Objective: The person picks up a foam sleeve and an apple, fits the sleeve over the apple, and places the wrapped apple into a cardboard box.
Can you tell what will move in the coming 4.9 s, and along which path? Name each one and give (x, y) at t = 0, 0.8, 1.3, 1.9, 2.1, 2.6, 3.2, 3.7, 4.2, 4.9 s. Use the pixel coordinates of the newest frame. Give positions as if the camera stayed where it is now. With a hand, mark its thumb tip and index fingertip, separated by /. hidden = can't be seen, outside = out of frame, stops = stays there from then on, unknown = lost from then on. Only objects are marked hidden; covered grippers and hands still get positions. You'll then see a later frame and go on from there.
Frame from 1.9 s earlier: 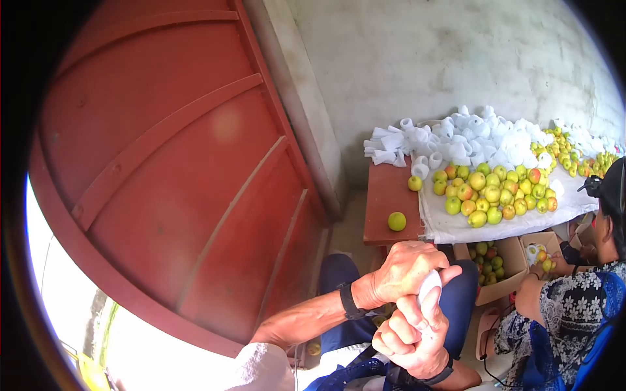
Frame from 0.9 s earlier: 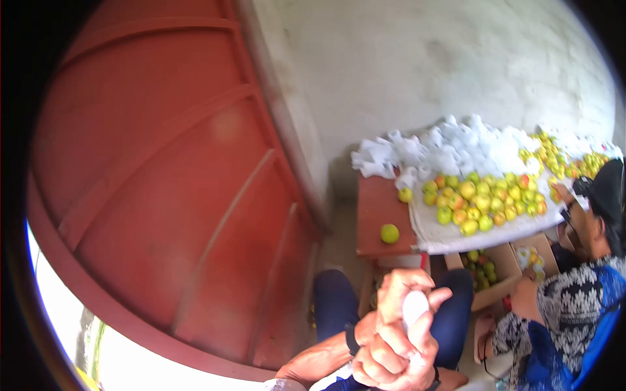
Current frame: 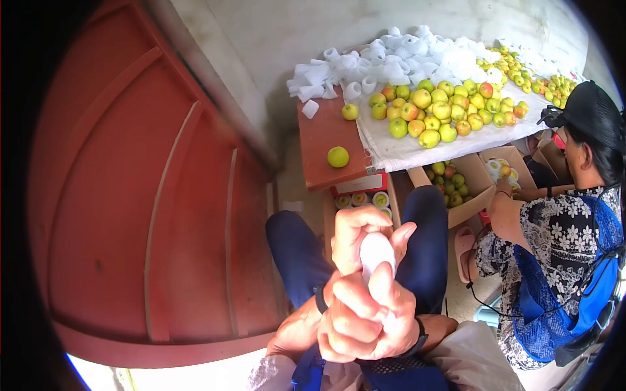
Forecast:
white foam net sleeve: (377, 256) (351, 200) (325, 113) (333, 110) (342, 112) (351, 112) (364, 123) (368, 129) (353, 116) (318, 126)
pair of white foam net sleeves: hidden hidden hidden (321, 113) (325, 116) (316, 119) (301, 131) (350, 171) (370, 231) (370, 231)
left hand: (413, 222)/(385, 220) (345, 220)/(335, 194) (321, 116)/(319, 114) (335, 110)/(329, 102) (338, 113)/(332, 103) (325, 116)/(324, 112) (310, 123)/(310, 122) (352, 178)/(355, 169) (349, 140)/(349, 142) (313, 123)/(309, 120)
right hand: (389, 261)/(379, 315) (353, 212)/(350, 186) (336, 111)/(335, 110) (338, 113)/(342, 120) (341, 114)/(345, 113) (354, 114)/(354, 115) (366, 110)/(365, 115) (370, 111)/(369, 115) (361, 115)/(357, 112) (355, 141)/(356, 135)

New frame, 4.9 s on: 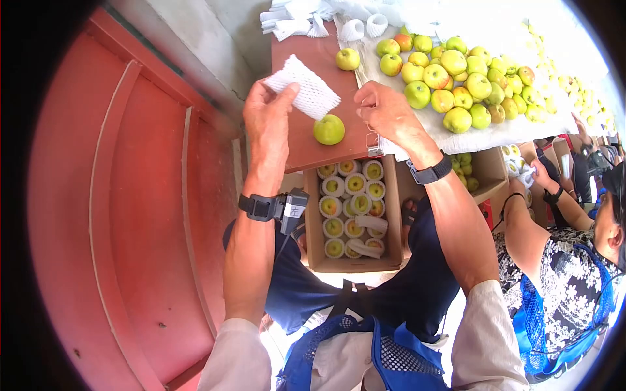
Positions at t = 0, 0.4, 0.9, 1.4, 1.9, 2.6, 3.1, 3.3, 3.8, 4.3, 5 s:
white foam net sleeve: (305, 88) (285, 87) (300, 86) (320, 87) (335, 91) (325, 93) (332, 95) (329, 96) (329, 84) (330, 82) (337, 90)
left hand: (297, 83)/(289, 77) (271, 86)/(265, 80) (282, 87)/(280, 81) (300, 88)/(295, 78) (333, 99)/(327, 86) (312, 85)/(322, 85) (315, 88)/(320, 89) (309, 86)/(320, 83) (301, 83)/(308, 74) (300, 82)/(305, 70) (307, 81)/(316, 70)
right hand: (361, 112)/(362, 101) (346, 111)/(344, 104) (342, 91)/(338, 89) (349, 87)/(342, 83) (343, 90)/(342, 85) (343, 78)/(337, 86) (345, 86)/(339, 87) (347, 80)/(336, 85) (351, 80)/(344, 75) (358, 73)/(348, 62) (362, 72)/(345, 62)

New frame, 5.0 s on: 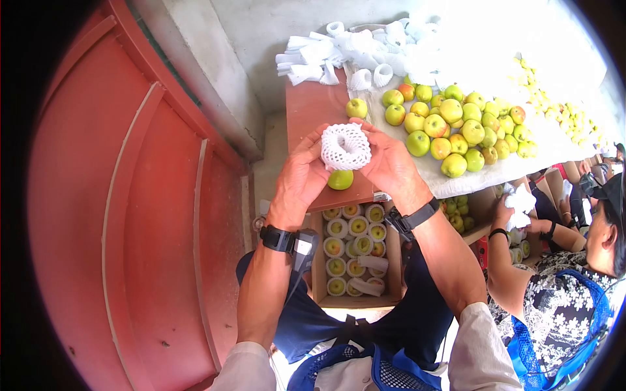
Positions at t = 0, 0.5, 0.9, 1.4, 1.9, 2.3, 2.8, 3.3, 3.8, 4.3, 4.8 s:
white foam net sleeve: (345, 147) (345, 148) (353, 143) (344, 145) (333, 139) (343, 146) (334, 138) (346, 150) (351, 142) (356, 138) (348, 141)
left hand: (321, 137)/(328, 126) (331, 147)/(330, 136) (338, 147)/(343, 143) (329, 141)/(336, 148) (317, 137)/(318, 138) (328, 141)/(332, 141) (333, 159)/(335, 148) (336, 169)/(345, 161) (321, 148)/(322, 136) (322, 140)/(325, 134) (326, 146)/(331, 147)
right hand: (368, 132)/(354, 121) (364, 130)/(351, 121) (370, 127)/(362, 118) (348, 141)/(345, 122) (367, 127)/(359, 122) (357, 137)/(354, 130) (351, 137)/(357, 136) (359, 150)/(363, 140) (365, 138)/(367, 131) (361, 141)/(351, 125) (355, 136)/(351, 126)

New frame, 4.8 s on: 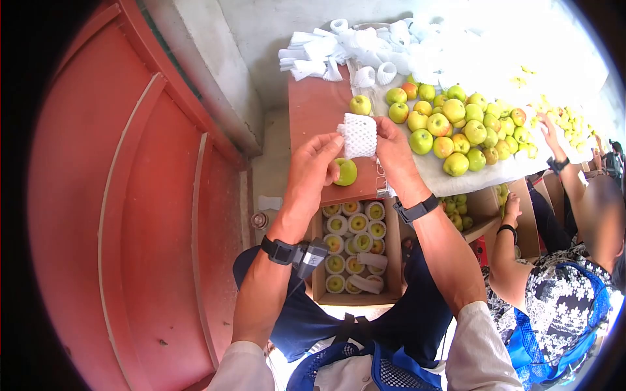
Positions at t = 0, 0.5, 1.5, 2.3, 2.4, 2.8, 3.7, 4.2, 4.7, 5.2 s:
white foam net sleeve: (358, 135) (329, 129) (280, 128) (285, 129) (291, 131) (310, 135) (319, 144) (321, 147) (320, 153) (319, 145)
green apple: (343, 171) (343, 171) (339, 160) (362, 134) (355, 136) (354, 131) (349, 141) (350, 148) (345, 152) (344, 148)
left hand: (338, 138)/(342, 140) (320, 128)/(322, 132) (268, 131)/(271, 129) (265, 135)/(272, 132) (270, 137)/(277, 133) (293, 137)/(304, 134) (308, 143)/(318, 142) (310, 149)/(314, 146) (310, 157)/(316, 153) (320, 153)/(311, 145)
right hand: (365, 130)/(360, 120) (362, 131)/(362, 123) (340, 175)/(339, 145) (382, 129)/(355, 123) (369, 137)/(348, 128) (373, 135)/(350, 122) (348, 160)/(350, 120) (346, 173)/(349, 132) (335, 176)/(347, 136) (332, 173)/(347, 133)

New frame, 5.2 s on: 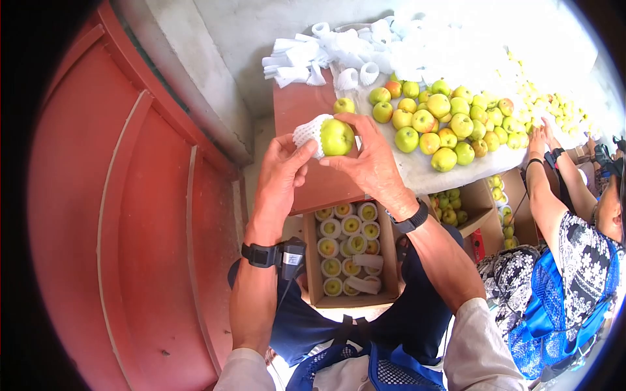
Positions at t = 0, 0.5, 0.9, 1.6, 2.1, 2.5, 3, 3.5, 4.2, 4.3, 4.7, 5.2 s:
white foam net sleeve: (310, 135) (323, 127) (324, 132) (322, 134) (321, 131) (323, 119) (322, 124) (316, 122) (321, 120) stops
green apple: (335, 137) (342, 134) (342, 138) (338, 139) (340, 135) (346, 128) (346, 127) (339, 127) (341, 126) (342, 126) (340, 126) (335, 127)
left hand: (312, 143)/(301, 137) (320, 139)/(317, 135) (319, 142)/(316, 139) (339, 146)/(315, 137) (343, 142)/(309, 130) (334, 122)/(311, 112) (317, 120)/(308, 107) (310, 121)/(300, 108) (313, 122)/(301, 109) (313, 122)/(303, 110) (319, 121)/(307, 115) (338, 129)/(314, 116)
right hand: (324, 162)/(338, 121) (333, 151)/(348, 118) (338, 156)/(349, 123) (346, 157)/(344, 125) (345, 154)/(348, 120) (344, 146)/(354, 111) (336, 146)/(354, 108) (335, 152)/(347, 110) (339, 147)/(351, 108) (338, 147)/(352, 108) (338, 144)/(352, 107) (345, 147)/(347, 110)

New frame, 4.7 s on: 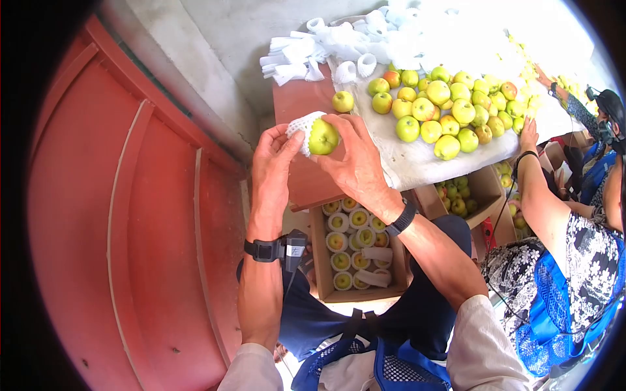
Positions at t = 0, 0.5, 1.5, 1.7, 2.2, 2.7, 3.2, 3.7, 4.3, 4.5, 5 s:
white foam net sleeve: (302, 132) (303, 130) (309, 131) (308, 131) (321, 142) (313, 134) (315, 139) (316, 136) (310, 136) (315, 146) (329, 207)
green apple: (322, 137) (318, 137) (309, 132) (308, 132) (323, 145) (313, 135) (315, 140) (316, 137) (310, 137) (315, 146) (338, 204)
left hand: (300, 135)/(291, 127) (319, 140)/(299, 126) (307, 137)/(284, 115) (307, 136)/(289, 113) (326, 151)/(317, 123) (309, 135)/(296, 117) (312, 138)/(304, 124) (315, 137)/(301, 123) (311, 136)/(306, 122) (317, 145)/(320, 131) (336, 194)/(337, 172)
right hand: (320, 156)/(328, 118) (329, 156)/(325, 121) (338, 136)/(339, 127) (339, 135)/(339, 125) (339, 130)/(336, 120) (339, 127)/(343, 114) (338, 134)/(341, 123) (341, 138)/(341, 124) (335, 143)/(337, 126) (338, 162)/(332, 122) (342, 214)/(324, 178)

